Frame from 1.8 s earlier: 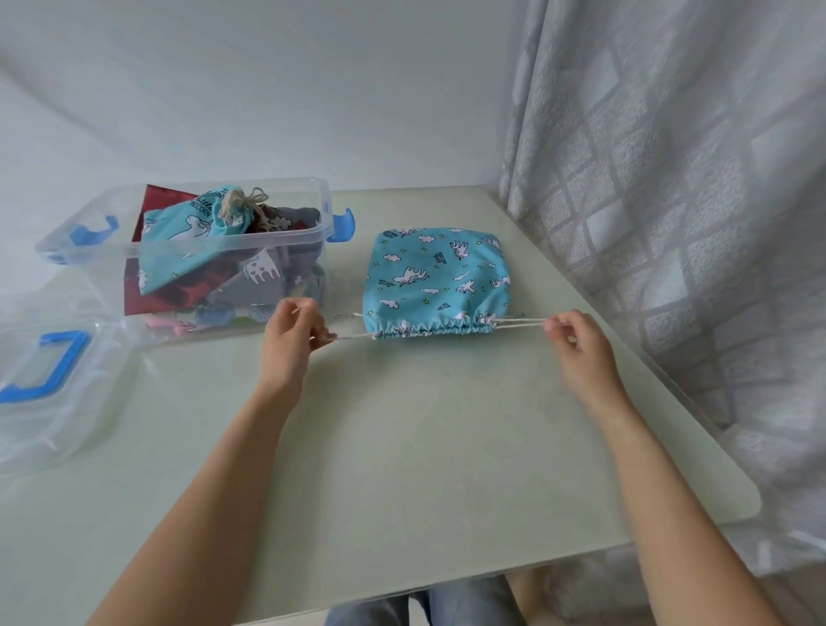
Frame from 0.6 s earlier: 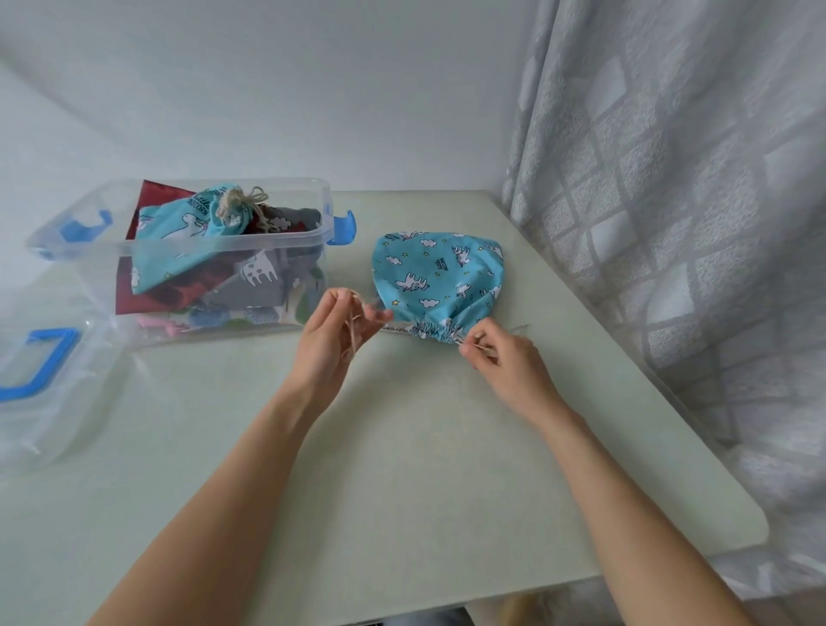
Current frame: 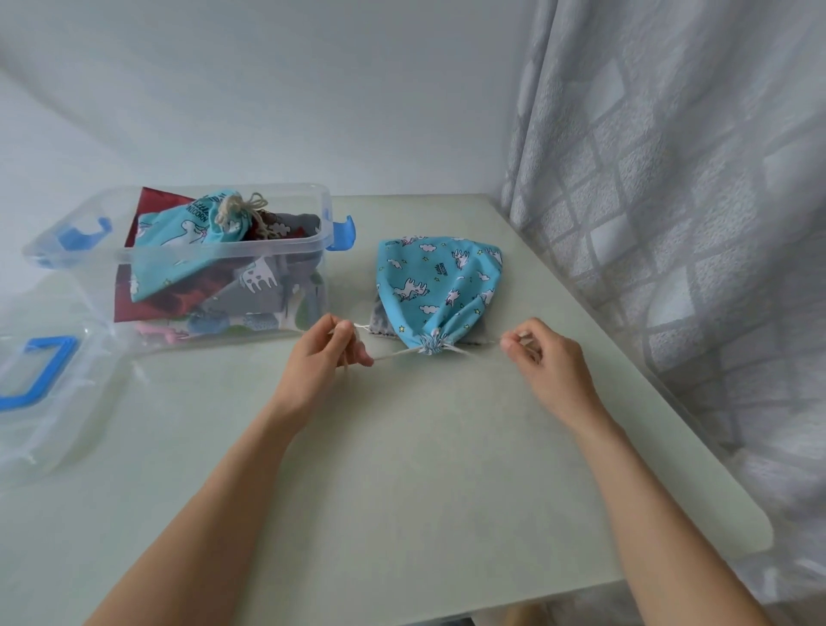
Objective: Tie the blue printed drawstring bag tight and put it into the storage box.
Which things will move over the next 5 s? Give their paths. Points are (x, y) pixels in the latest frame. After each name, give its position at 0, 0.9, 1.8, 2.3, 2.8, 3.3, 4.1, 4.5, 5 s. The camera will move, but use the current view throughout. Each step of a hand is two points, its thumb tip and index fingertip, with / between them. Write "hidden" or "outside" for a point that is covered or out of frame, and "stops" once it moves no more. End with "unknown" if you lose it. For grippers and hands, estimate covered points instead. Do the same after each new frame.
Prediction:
blue printed drawstring bag: (438, 288) (419, 293) (416, 281) (426, 277) (434, 280) (434, 278) (430, 299) (430, 292) (428, 286)
left hand: (347, 321)/(354, 343) (328, 311)/(329, 337) (350, 323)/(356, 328) (397, 338)/(415, 303) (425, 340)/(441, 323) (333, 269)/(346, 282) (371, 324)/(378, 329) (404, 352)/(401, 350) (395, 324)/(394, 333)
right hand: (503, 341)/(508, 343) (401, 431)/(399, 424) (374, 296)/(363, 302) (420, 332)/(417, 330) (442, 316)/(435, 319) (479, 308)/(475, 307) (473, 343)/(458, 349) (447, 340)/(449, 350) (464, 310)/(475, 330)

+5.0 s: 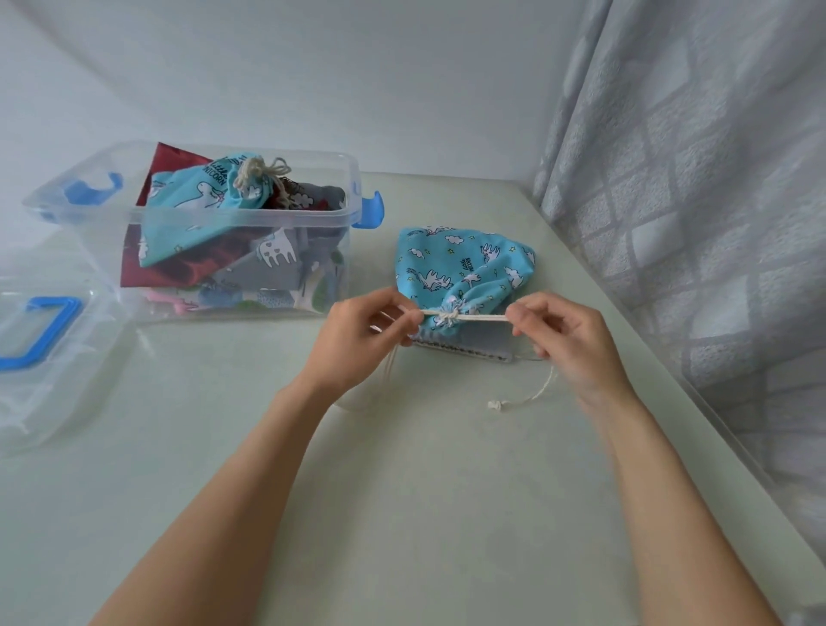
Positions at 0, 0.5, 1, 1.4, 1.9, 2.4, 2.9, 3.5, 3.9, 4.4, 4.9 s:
left hand: (421, 314)/(419, 323) (464, 306)/(471, 312) (459, 332)/(472, 333) (444, 336)/(468, 299) (454, 323)/(453, 306) (464, 345)/(454, 300) (466, 322)/(464, 318) (460, 303)/(464, 318) (467, 333)/(469, 330) (459, 329)/(460, 336) (438, 323)/(441, 331)
right hand: (501, 305)/(512, 329) (502, 293)/(479, 285) (462, 315)/(462, 317) (445, 327)/(436, 333) (454, 317)/(455, 337) (468, 307)/(462, 327) (465, 322)/(466, 322) (486, 306)/(487, 305) (479, 310)/(483, 317) (473, 323)/(477, 326) (483, 323)/(486, 315)

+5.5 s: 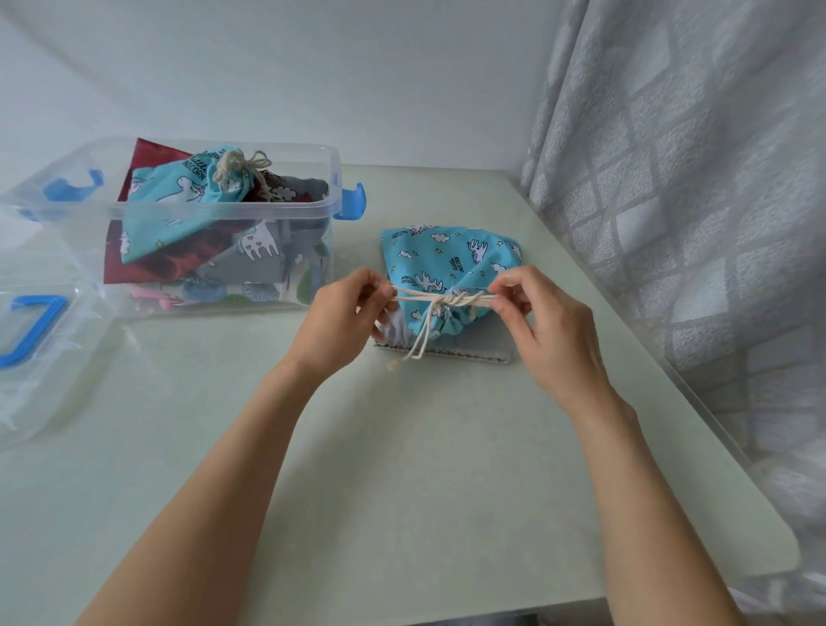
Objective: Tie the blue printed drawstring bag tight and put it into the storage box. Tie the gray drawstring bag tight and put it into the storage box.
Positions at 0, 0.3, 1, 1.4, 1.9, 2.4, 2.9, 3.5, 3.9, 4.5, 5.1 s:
blue printed drawstring bag: (450, 275) (450, 281) (454, 279) (473, 243) (467, 266) (493, 177) (225, 141) (236, 203) stops
gray drawstring bag: (458, 339) (458, 339) (458, 339) (458, 339) (458, 339) (458, 339) (458, 339) (458, 339) (458, 339) (458, 339) (432, 303)
left hand: (385, 285)/(389, 297) (376, 288)/(380, 298) (415, 296)/(421, 304) (449, 237)/(437, 204) (465, 245)/(436, 219) (474, 116)/(463, 83) (190, 98)/(183, 64) (222, 203)/(232, 173) (267, 131)/(283, 119) (352, 328)/(353, 322) (335, 314)/(331, 326)
right hand: (493, 295)/(494, 290) (495, 336)/(488, 321) (439, 394)/(444, 317) (484, 213)/(494, 207) (466, 245)/(473, 238) (498, 123)/(512, 120) (218, 81)/(213, 58) (265, 227)/(245, 162) (339, 164)/(324, 153) (521, 361)/(507, 345) (503, 342)/(501, 368)

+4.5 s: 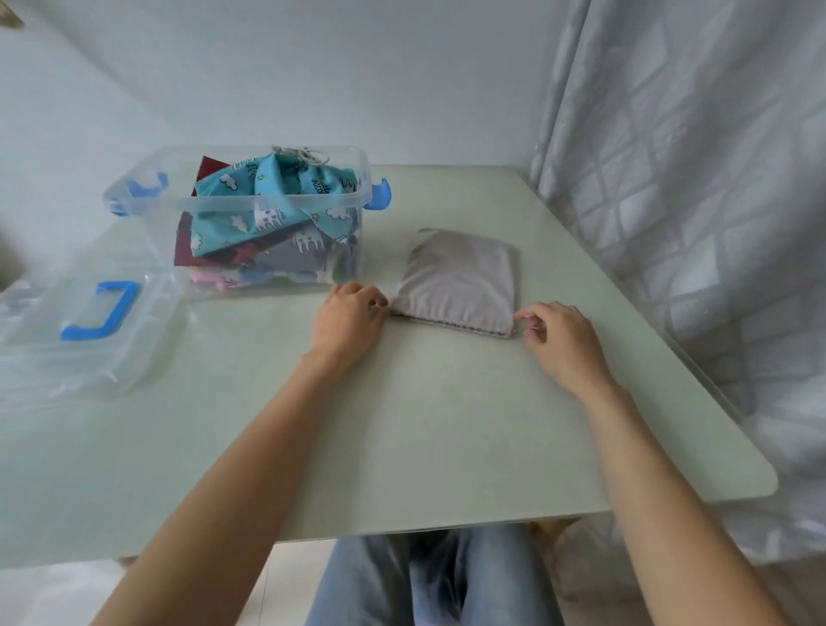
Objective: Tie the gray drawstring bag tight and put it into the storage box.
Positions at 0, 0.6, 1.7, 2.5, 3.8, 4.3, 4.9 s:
gray drawstring bag: (458, 283) (450, 282) (426, 289) (434, 279) (433, 276) (431, 285) (430, 299)
left hand: (380, 305)/(380, 301) (367, 292)/(363, 302) (335, 272)/(321, 291) (389, 294)/(385, 297) (320, 237)/(328, 225) (409, 283)/(416, 272) (410, 295)/(410, 298)
right hand: (531, 332)/(517, 319) (514, 312)/(512, 334) (503, 264)/(514, 286) (468, 262)/(469, 280) (348, 273)/(354, 291) (439, 257)/(436, 273) (413, 278)/(416, 274)

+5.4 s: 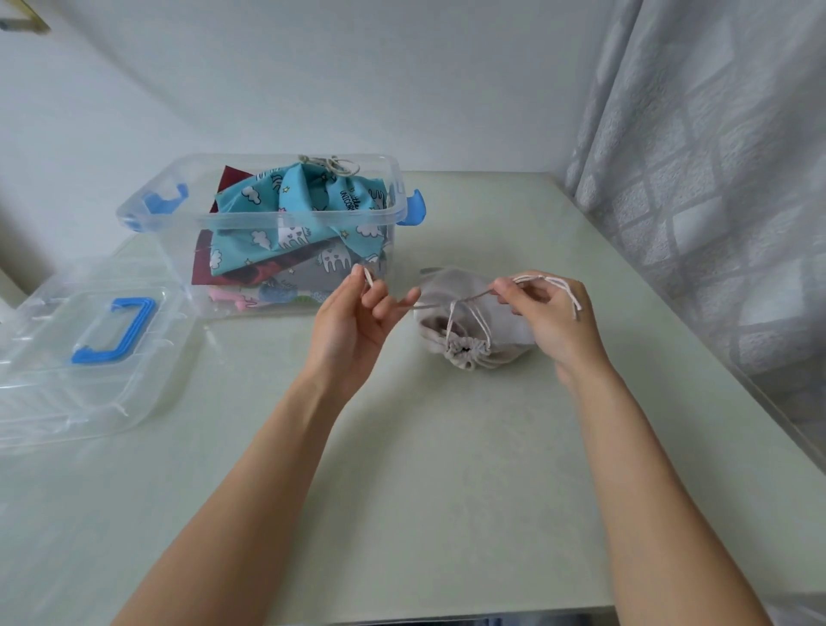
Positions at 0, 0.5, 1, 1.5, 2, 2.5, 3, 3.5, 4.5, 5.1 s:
gray drawstring bag: (474, 316) (472, 313) (461, 314) (457, 311) (452, 314) (463, 320) (460, 326) (468, 328) (471, 327) (455, 328)
left hand: (363, 267)/(371, 282) (426, 326)/(418, 328) (416, 314)/(414, 322) (428, 319)/(416, 332) (400, 310)/(390, 327) (448, 334)/(438, 349) (422, 322)/(440, 299) (429, 333)/(447, 304) (442, 338)/(432, 290) (429, 335)/(434, 327)
right hand: (495, 280)/(494, 293) (522, 269)/(515, 294) (480, 293)/(490, 303) (469, 296)/(474, 305) (476, 296)/(500, 321) (487, 266)/(486, 289) (462, 303)/(441, 293) (447, 322)/(446, 329) (446, 312)/(442, 327) (442, 327)/(442, 320)

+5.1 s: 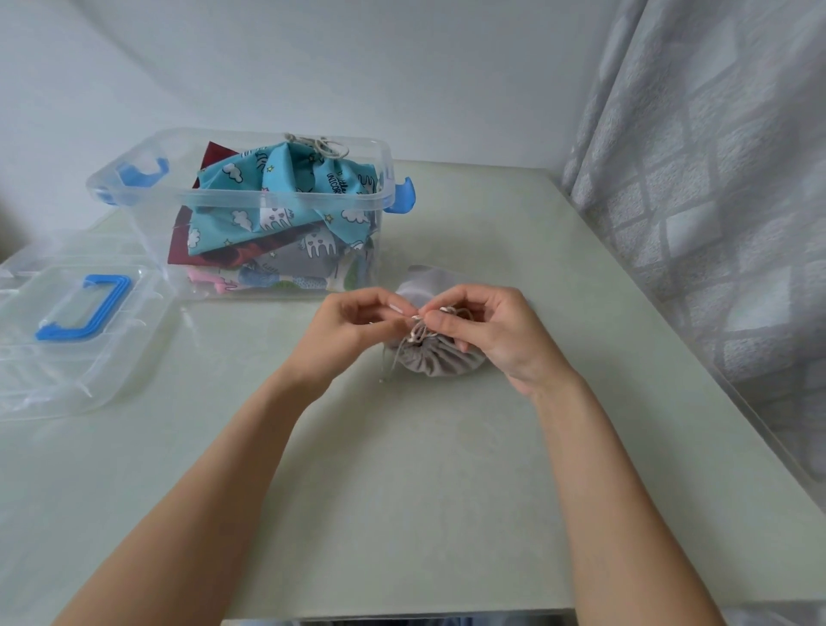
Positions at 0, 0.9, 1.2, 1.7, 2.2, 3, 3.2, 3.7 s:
gray drawstring bag: (436, 320) (439, 323) (441, 321) (447, 313) (456, 318) (508, 338) (522, 342) (415, 283)
left hand: (410, 327)/(415, 318) (411, 316)/(414, 315) (409, 303)/(405, 313) (389, 290)/(382, 311) (396, 304)/(399, 307) (478, 290)/(453, 254) (497, 330)/(467, 295) (358, 243)/(335, 202)
right hand: (423, 319)/(424, 311) (430, 307)/(440, 307) (430, 302)/(440, 304) (479, 277)/(491, 290) (485, 296)/(496, 304) (584, 392)/(546, 376) (559, 380)/(561, 379) (491, 286)/(502, 248)

